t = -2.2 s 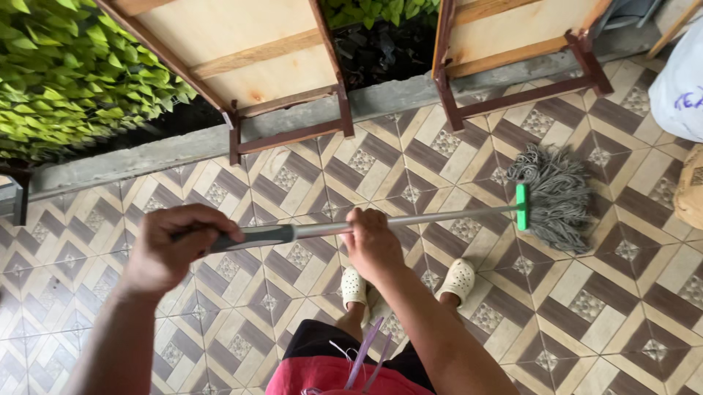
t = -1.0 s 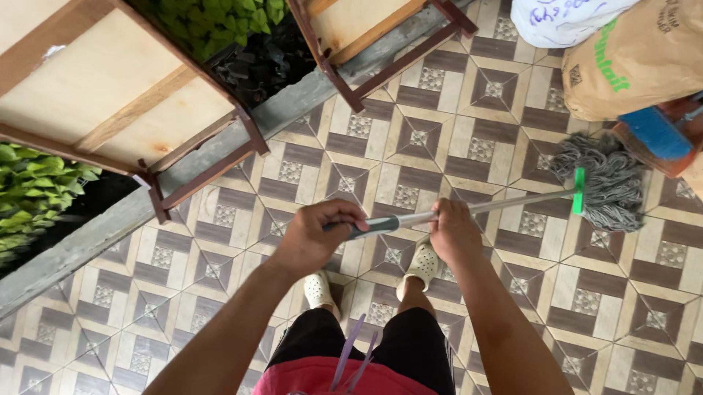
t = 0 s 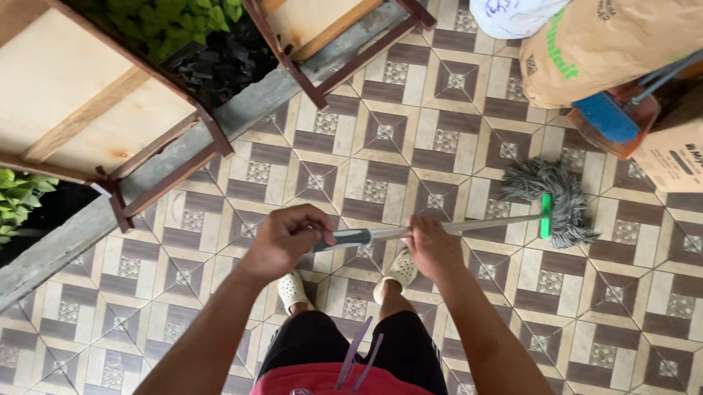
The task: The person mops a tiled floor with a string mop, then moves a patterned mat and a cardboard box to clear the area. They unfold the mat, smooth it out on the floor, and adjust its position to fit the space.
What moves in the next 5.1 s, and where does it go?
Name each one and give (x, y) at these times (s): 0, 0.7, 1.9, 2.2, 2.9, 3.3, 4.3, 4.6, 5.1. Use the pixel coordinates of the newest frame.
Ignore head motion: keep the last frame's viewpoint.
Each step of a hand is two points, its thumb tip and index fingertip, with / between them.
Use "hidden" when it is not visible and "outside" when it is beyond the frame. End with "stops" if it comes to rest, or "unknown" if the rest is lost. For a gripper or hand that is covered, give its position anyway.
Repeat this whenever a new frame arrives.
grey string mop with green clamp: (472, 225) (440, 219) (592, 259) (537, 243) (427, 210) (587, 278) (454, 208) (543, 267) outside
left hand: (318, 235)/(330, 230) (278, 226)/(286, 222) (487, 265)/(479, 254) (409, 238)/(408, 226) (265, 185)/(278, 186) (470, 278)/(474, 271) (279, 147)/(294, 145) (404, 222)/(415, 218) (633, 357)/(628, 336)
right hand: (405, 234)/(413, 228) (376, 226)/(384, 217) (501, 268)/(511, 252) (444, 247)/(454, 231) (360, 208)/(363, 201) (498, 278)/(513, 265) (370, 192)/(379, 184) (455, 245)/(464, 238) (583, 347)/(614, 336)

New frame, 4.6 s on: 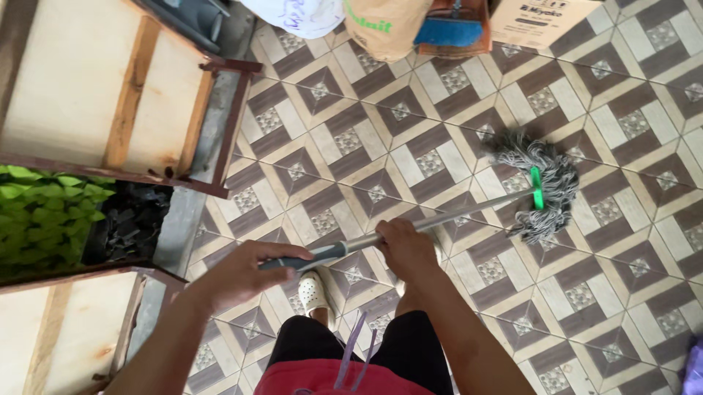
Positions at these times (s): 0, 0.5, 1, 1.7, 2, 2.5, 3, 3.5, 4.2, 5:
grey string mop with green clamp: (445, 217) (659, 204) (572, 168) (593, 134) outside outside (556, 77) (642, 109) outside (607, 64)
left hand: (294, 276)/(308, 261) (560, 241)/(553, 221) (421, 178)/(418, 170) (458, 122)/(460, 125) (614, 172)/(610, 168) (637, 139)/(636, 138) (382, 41)/(390, 45) (509, 100)/(507, 105) (667, 87)/(649, 94) (485, 38)/(485, 49)
right hand: (378, 243)/(381, 232) (550, 242)/(567, 214) (458, 191)/(467, 178) (484, 159)/(493, 150) (606, 192)/(610, 188) (617, 180)/(624, 169) (449, 97)/(455, 82) (541, 135)/(542, 130) (620, 149)/(627, 138) (511, 100)/(518, 92)

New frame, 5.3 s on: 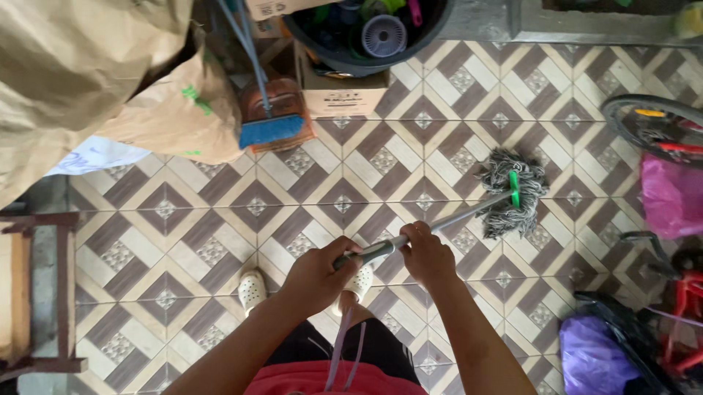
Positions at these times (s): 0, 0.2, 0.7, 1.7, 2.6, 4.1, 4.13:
grey string mop with green clamp: (456, 217) (492, 210) (517, 137) (676, 17) outside (615, 36) (616, 43)
left hand: (359, 262)/(359, 255) (420, 264)/(417, 242) (454, 142)/(464, 116) outside outside outside outside
right hand: (400, 246)/(405, 237) (441, 236)/(447, 225) (467, 167)/(482, 149) (567, 54)/(589, 35) (462, 62)/(466, 53) (535, 97)/(537, 89) (539, 103)/(541, 95)

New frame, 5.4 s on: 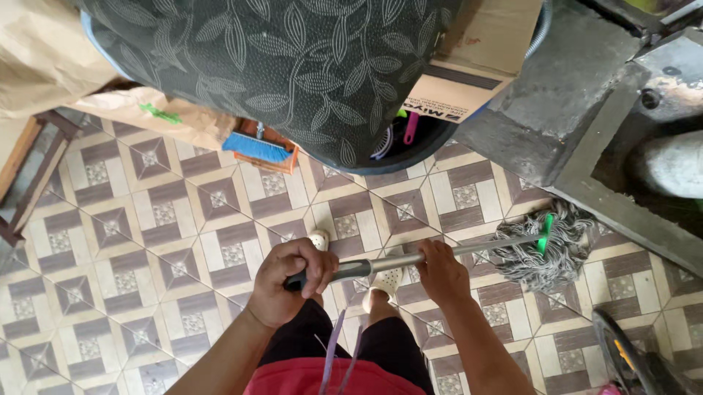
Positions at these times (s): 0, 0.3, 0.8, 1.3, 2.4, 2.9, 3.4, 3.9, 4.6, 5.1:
grey string mop with green clamp: (461, 249) (388, 243) (258, 243) (425, 277) (579, 387) (591, 360) (584, 372) outside outside outside
left hand: (298, 256)/(311, 274) (110, 327)/(151, 342) outside (240, 256)/(254, 275) (531, 344)/(534, 364) (614, 262)/(596, 303) (682, 305)/(675, 341) outside outside outside
right hand: (418, 258)/(422, 249) (350, 258)/(351, 247) (274, 244)/(281, 233) (378, 269)/(385, 262) (503, 349)/(514, 347) (499, 301)/(516, 299) (518, 339)/(530, 336) (687, 354)/(694, 363) outside outside

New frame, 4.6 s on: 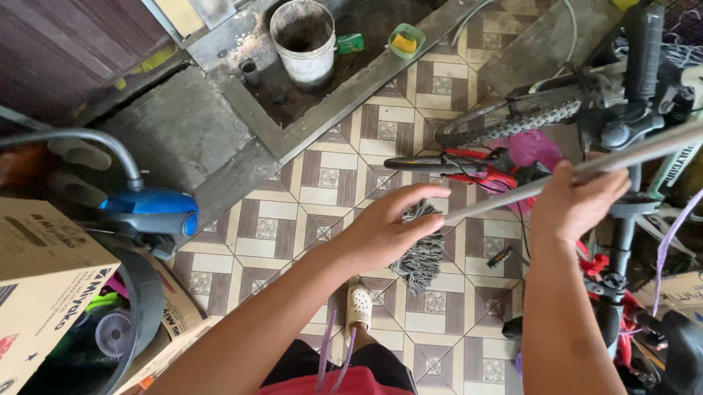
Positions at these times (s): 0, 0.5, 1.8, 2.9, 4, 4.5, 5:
grey string mop with green clamp: (527, 191) (534, 193) (570, 227) (539, 212) (431, 217) stops
left hand: (447, 218)/(452, 194) (489, 236)/(488, 204) (508, 243)/(507, 205) (456, 223)/(453, 205) (24, 353)/(17, 337) outside outside
right hand: (567, 174)/(589, 166) (555, 179)/(588, 164) (596, 221)/(638, 230) (611, 203)/(702, 210) (72, 293)/(64, 274) outside outside

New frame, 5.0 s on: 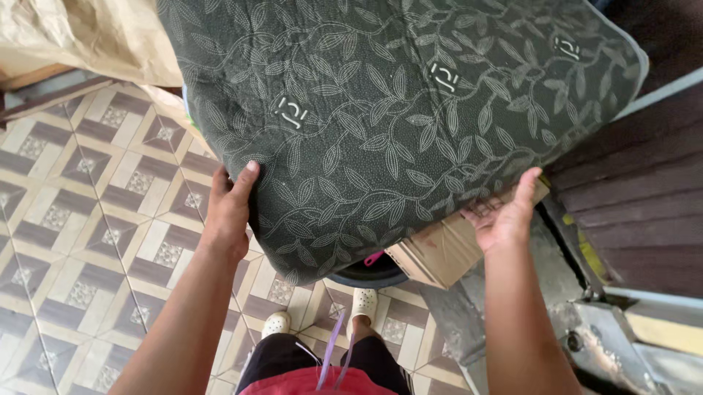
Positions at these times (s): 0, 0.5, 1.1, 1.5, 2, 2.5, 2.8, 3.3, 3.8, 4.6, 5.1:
dark leaf-patterned folded mat: (384, 115) (398, 114) (400, 123) (350, 159) (268, 210) (236, 225) (228, 236) (135, 290) outside outside outside
left hand: (253, 165)/(238, 158) (243, 167)/(259, 173) (243, 206)/(240, 188) (177, 274)/(183, 244) (50, 393)/(82, 349) outside outside outside outside (109, 333)/(95, 326) (69, 299)/(63, 292)
right hand: (539, 175)/(506, 180) (536, 152)/(509, 149) (550, 168)/(525, 148) (536, 195)/(514, 163) (426, 263)/(421, 197) (294, 273)/(300, 210) (238, 269)/(242, 226) outside/(10, 285) outside (220, 243)/(227, 235) (174, 223)/(185, 223)

